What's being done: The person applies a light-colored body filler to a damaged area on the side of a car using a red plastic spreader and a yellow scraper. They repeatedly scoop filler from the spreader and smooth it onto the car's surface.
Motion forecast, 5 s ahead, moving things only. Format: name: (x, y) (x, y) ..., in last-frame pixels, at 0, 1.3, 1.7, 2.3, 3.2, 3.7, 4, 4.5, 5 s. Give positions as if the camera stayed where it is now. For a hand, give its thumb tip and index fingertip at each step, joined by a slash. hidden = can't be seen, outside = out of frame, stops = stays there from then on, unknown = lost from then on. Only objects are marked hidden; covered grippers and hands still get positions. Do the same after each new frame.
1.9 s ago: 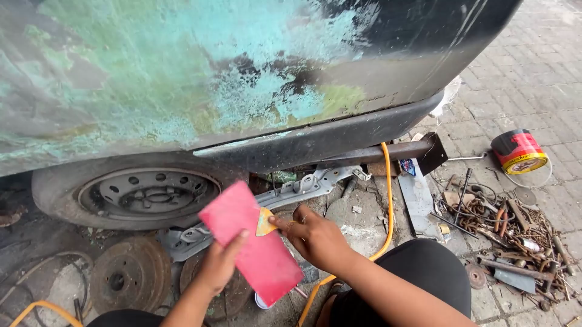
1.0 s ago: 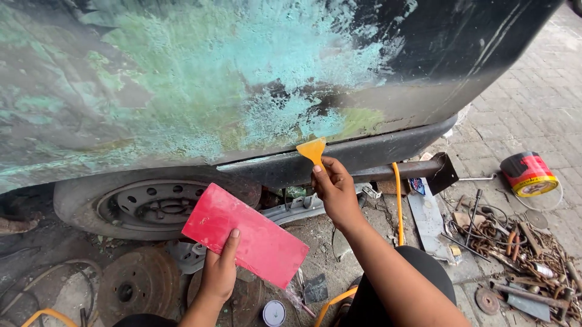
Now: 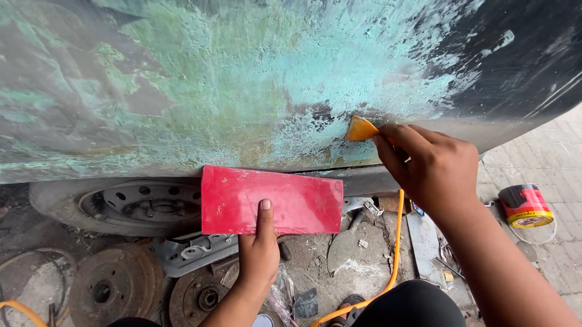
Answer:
red plastic spreader: (271, 202) (279, 206) (277, 204) (273, 207) (257, 213) (260, 213) (264, 215) (293, 265) (295, 283)
yellow scraper: (362, 130) (349, 135) (347, 138) (342, 144) (332, 147) (343, 139) (354, 133) (326, 252) (339, 278)
left hand: (264, 206)/(272, 202) (274, 209)/(281, 221) (274, 209)/(263, 189) (271, 211)/(255, 188) (259, 219)/(243, 195) (255, 218)/(246, 194) (257, 218)/(244, 195) (277, 244)/(282, 219) (273, 262)/(275, 230)
right hand: (382, 134)/(385, 138) (363, 146)/(370, 147) (356, 153)/(367, 163) (345, 156)/(345, 168) (327, 159)/(319, 166) (342, 151)/(342, 166) (358, 148)/(358, 164) (350, 258)/(338, 245) (365, 283)/(352, 271)

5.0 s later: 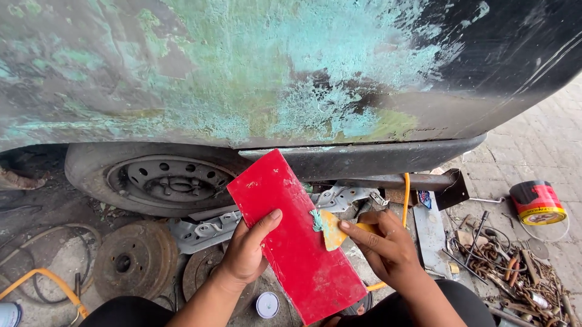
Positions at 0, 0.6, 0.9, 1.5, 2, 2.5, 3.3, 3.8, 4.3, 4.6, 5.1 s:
red plastic spreader: (295, 236) (281, 212) (296, 236) (288, 218) (299, 233) (288, 216) (296, 229) (295, 224) (293, 218) (293, 224) (285, 224)
yellow scraper: (334, 230) (333, 216) (332, 220) (327, 215) (328, 226) (332, 217) (334, 227) (322, 216) (328, 214) (321, 223) (347, 218)
left hand: (276, 215)/(278, 193) (294, 226)/(294, 211) (306, 234)/(310, 211) (290, 222)/(292, 209) (288, 219)/(290, 201) (282, 215)/(280, 196) (283, 216)/(286, 198) (292, 225)/(292, 207) (297, 224)/(295, 210) (284, 217)/(282, 201) (290, 235)/(285, 214)
right hand: (357, 236)/(345, 222) (358, 229)/(345, 213) (348, 233)/(341, 219) (344, 225)/(338, 219) (346, 232)/(342, 224) (349, 225)/(341, 215) (349, 232)/(348, 225) (338, 228)/(332, 214) (348, 225)/(344, 216) (342, 232)/(336, 223) (362, 221)/(361, 224)

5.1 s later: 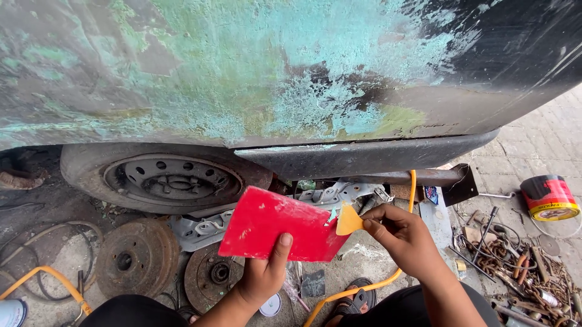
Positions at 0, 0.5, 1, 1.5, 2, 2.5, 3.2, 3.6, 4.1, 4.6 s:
red plastic spreader: (284, 227) (284, 224) (284, 225) (303, 243) (316, 243) (297, 231) (290, 235) (294, 228) (304, 241) (306, 242)
yellow scraper: (349, 221) (332, 225) (329, 226) (323, 225) (327, 219) (331, 212) (320, 225) (314, 219) (310, 235) (314, 233)
left hand: (289, 240)/(284, 217) (282, 233)/(278, 212) (295, 236)/(291, 217) (300, 249)/(310, 218) (286, 248)/(326, 221) (298, 231)/(303, 228) (275, 223)/(281, 220) (295, 231)/(301, 223) (296, 231)/(305, 215) (299, 233)/(307, 220)
right hand: (365, 224)/(364, 227) (349, 231)/(347, 232) (346, 232)/(343, 231) (330, 229)/(327, 230) (334, 229)/(326, 226) (342, 226)/(337, 217) (348, 237)/(329, 225) (340, 235)/(325, 218) (338, 249)/(318, 233) (340, 239)/(323, 233)

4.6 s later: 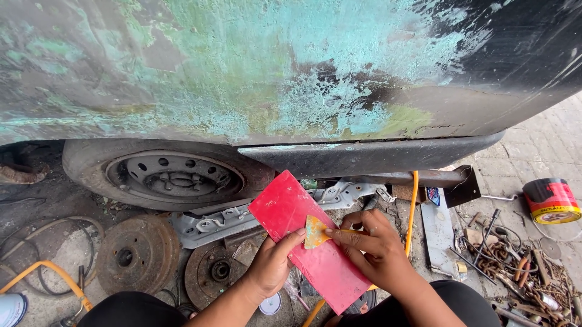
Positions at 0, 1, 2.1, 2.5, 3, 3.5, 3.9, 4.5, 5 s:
red plastic spreader: (308, 241) (305, 239) (303, 229) (305, 231) (295, 225) (298, 225) (304, 230) stops
yellow scraper: (317, 233) (316, 225) (330, 222) (332, 222) (320, 235) (321, 231) (334, 222) (329, 226) (324, 221)
left hand: (302, 232)/(309, 219) (303, 234)/(306, 216) (308, 230)/(308, 214) (300, 225)/(306, 219) (297, 223)/(295, 210) (307, 231)/(307, 221) (300, 227)/(300, 213) (299, 227)/(303, 222) (300, 226)/(302, 213)
right hand: (343, 239)/(327, 232) (335, 237)/(325, 221) (344, 237)/(339, 217) (347, 233)/(341, 217) (335, 244)/(328, 230) (335, 245)/(328, 224) (352, 235)/(344, 215) (347, 236)/(338, 222) (340, 237)/(334, 215)

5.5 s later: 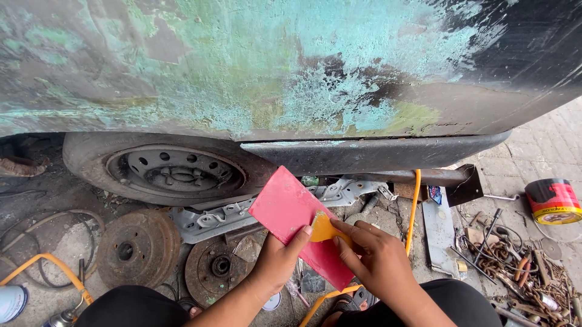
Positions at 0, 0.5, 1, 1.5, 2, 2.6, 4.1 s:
red plastic spreader: (303, 228) (306, 226) (303, 231) (303, 229) (300, 230) (301, 231) (318, 238)
yellow scraper: (323, 229) (327, 218) (308, 235) (316, 228) (310, 228) (311, 226) hidden
left hand: (307, 230)/(309, 218) (302, 223)/(306, 207) (298, 221)/(300, 204) (297, 221)/(303, 208) (296, 220)/(300, 204) (289, 219)/(308, 230) (316, 257)/(321, 216)
right hand: (338, 242)/(331, 222) (341, 230)/(334, 215) (333, 247)/(318, 237) (337, 241)/(326, 226) (330, 243)/(319, 228) (337, 238)/(320, 223) (336, 228)/(324, 227)

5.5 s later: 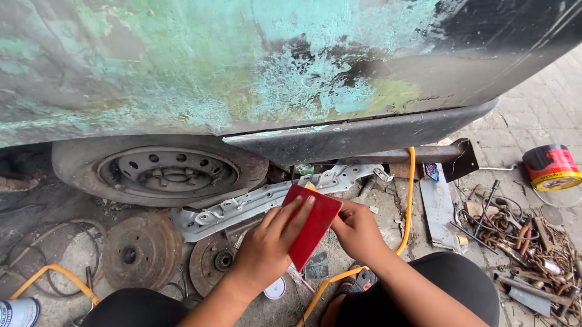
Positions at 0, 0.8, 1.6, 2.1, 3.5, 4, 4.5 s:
red plastic spreader: (308, 223) (275, 220) (273, 227) (290, 212) (283, 218) (231, 194) (296, 223)
yellow scraper: (312, 187) (322, 195) (299, 211) (314, 198) (304, 204) (304, 197) (305, 193)
left hand: (302, 238)/(309, 202) (278, 226)/(277, 234) (275, 228)/(287, 197) (280, 234)/(284, 197) (280, 233)/(285, 199) (238, 211)/(235, 186) (279, 238)/(301, 209)
right hand: (320, 210)/(312, 208) (336, 209)/(326, 196) (312, 217)/(302, 214) (329, 207)/(317, 203) (317, 215)/(306, 207) (323, 209)/(310, 196) (316, 207)/(304, 206)

